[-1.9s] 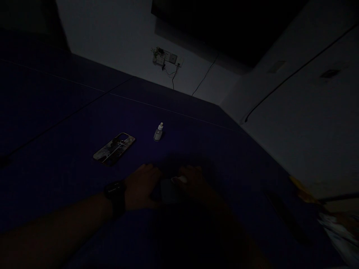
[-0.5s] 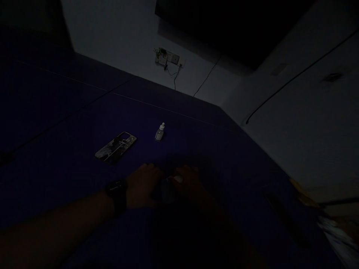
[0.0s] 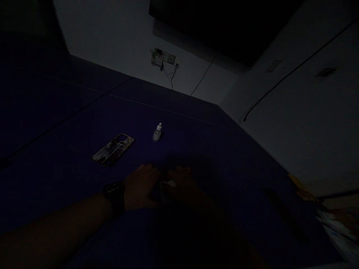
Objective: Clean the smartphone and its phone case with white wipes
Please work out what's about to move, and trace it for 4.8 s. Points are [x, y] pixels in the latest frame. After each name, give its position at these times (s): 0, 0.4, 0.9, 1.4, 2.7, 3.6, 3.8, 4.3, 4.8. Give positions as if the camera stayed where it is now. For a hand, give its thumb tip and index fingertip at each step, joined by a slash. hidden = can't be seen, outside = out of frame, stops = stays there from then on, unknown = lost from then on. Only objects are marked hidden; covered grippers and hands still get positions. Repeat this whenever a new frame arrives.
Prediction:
white wipe: [170, 183] [172, 184] [180, 185] [176, 196] [172, 193] [176, 189] [175, 197] [177, 188] [181, 193]
right hand: [165, 183]/[168, 182] [165, 185]/[169, 183] [170, 188]/[174, 186] [167, 199]/[169, 194] [165, 197]/[167, 192] [168, 195]/[169, 191] [166, 200]/[167, 195] [169, 194]/[171, 191] [174, 196]/[175, 193]

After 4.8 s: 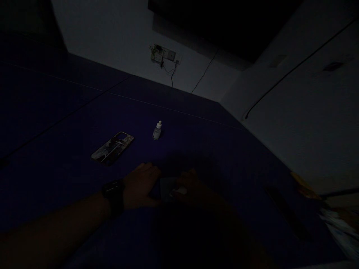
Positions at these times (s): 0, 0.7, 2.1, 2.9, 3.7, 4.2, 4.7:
white wipe: [181, 191] [182, 184] [185, 185] [183, 186] [184, 185] [186, 187] [199, 179]
right hand: [174, 194]/[175, 191] [174, 189]/[176, 187] [176, 189]/[178, 186] [173, 192]/[176, 189] [176, 191]/[178, 188] [177, 191]/[179, 189] [192, 180]/[194, 180]

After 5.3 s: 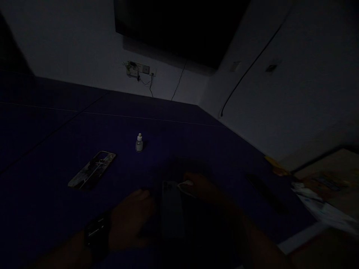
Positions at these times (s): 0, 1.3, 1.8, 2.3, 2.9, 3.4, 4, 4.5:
blue smartphone: [172, 209] [169, 215] [164, 211] stops
white wipe: [186, 185] [179, 193] [168, 185] [169, 187] [169, 180] [171, 186] [169, 185] [168, 184]
left hand: [155, 243]/[156, 215] [148, 211]/[159, 178] [158, 249]/[155, 179] [156, 250]/[154, 178] [156, 247]/[155, 180] [157, 250]/[155, 179] [157, 253]/[155, 179] [158, 247]/[156, 179]
right hand: [181, 186]/[183, 187] [171, 194]/[177, 198] [163, 186]/[168, 187] [162, 187]/[168, 186] [165, 182]/[170, 184] [164, 187]/[170, 186] [162, 186]/[168, 186] [162, 189]/[166, 189]

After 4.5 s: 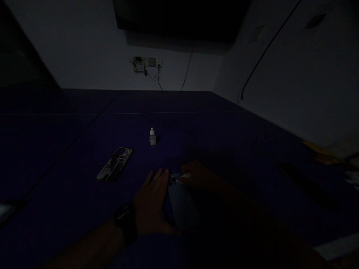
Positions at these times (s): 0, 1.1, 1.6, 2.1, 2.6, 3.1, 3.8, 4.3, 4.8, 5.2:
white wipe: [185, 176] [180, 185] [183, 189] [187, 188] [190, 184] [193, 182] [196, 189] [195, 189] [194, 185] [193, 186]
right hand: [178, 182]/[183, 181] [173, 194]/[177, 190] [175, 194]/[179, 191] [179, 192]/[182, 189] [183, 189]/[186, 187] [187, 188]/[191, 187] [190, 200]/[193, 198] [189, 199]/[192, 196] [187, 193]/[191, 192] [186, 195]/[192, 193]

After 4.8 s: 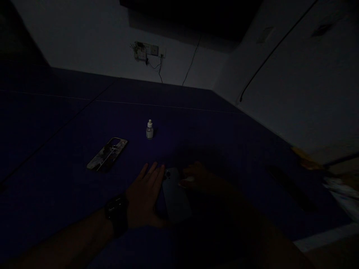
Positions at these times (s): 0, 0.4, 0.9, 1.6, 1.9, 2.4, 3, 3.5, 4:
white wipe: [188, 180] [187, 181] [187, 189] [183, 184] [183, 184] [181, 194] [176, 190] [180, 206] [180, 206]
right hand: [180, 187]/[184, 187] [179, 189]/[185, 188] [179, 196]/[184, 193] [176, 191]/[179, 188] [175, 193]/[178, 188] [172, 201]/[176, 197] [167, 198]/[171, 194] [171, 217]/[174, 211] [173, 214]/[175, 209]

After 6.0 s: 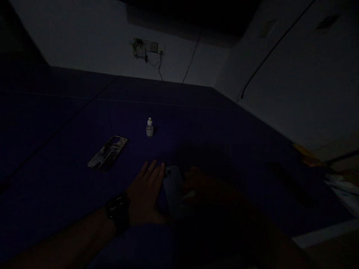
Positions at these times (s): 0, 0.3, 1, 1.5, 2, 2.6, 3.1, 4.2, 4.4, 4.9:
blue smartphone: [177, 194] [177, 193] [175, 194] [170, 182] [173, 180] stops
white wipe: [189, 195] [191, 188] [194, 188] [194, 167] [190, 165] [191, 165] [192, 168] [188, 166] [188, 171] [191, 180]
left hand: [173, 224]/[167, 166] [173, 225]/[167, 166] [174, 219]/[165, 165] [170, 193]/[155, 169] [164, 192]/[158, 171] stops
right hand: [182, 204]/[185, 199] [185, 200]/[187, 196] [190, 199]/[191, 192] [187, 167]/[193, 170] [183, 165]/[189, 168] [184, 165]/[188, 167] [186, 169]/[191, 171] [183, 167]/[188, 169] [185, 173]/[190, 174] [185, 180]/[188, 181]

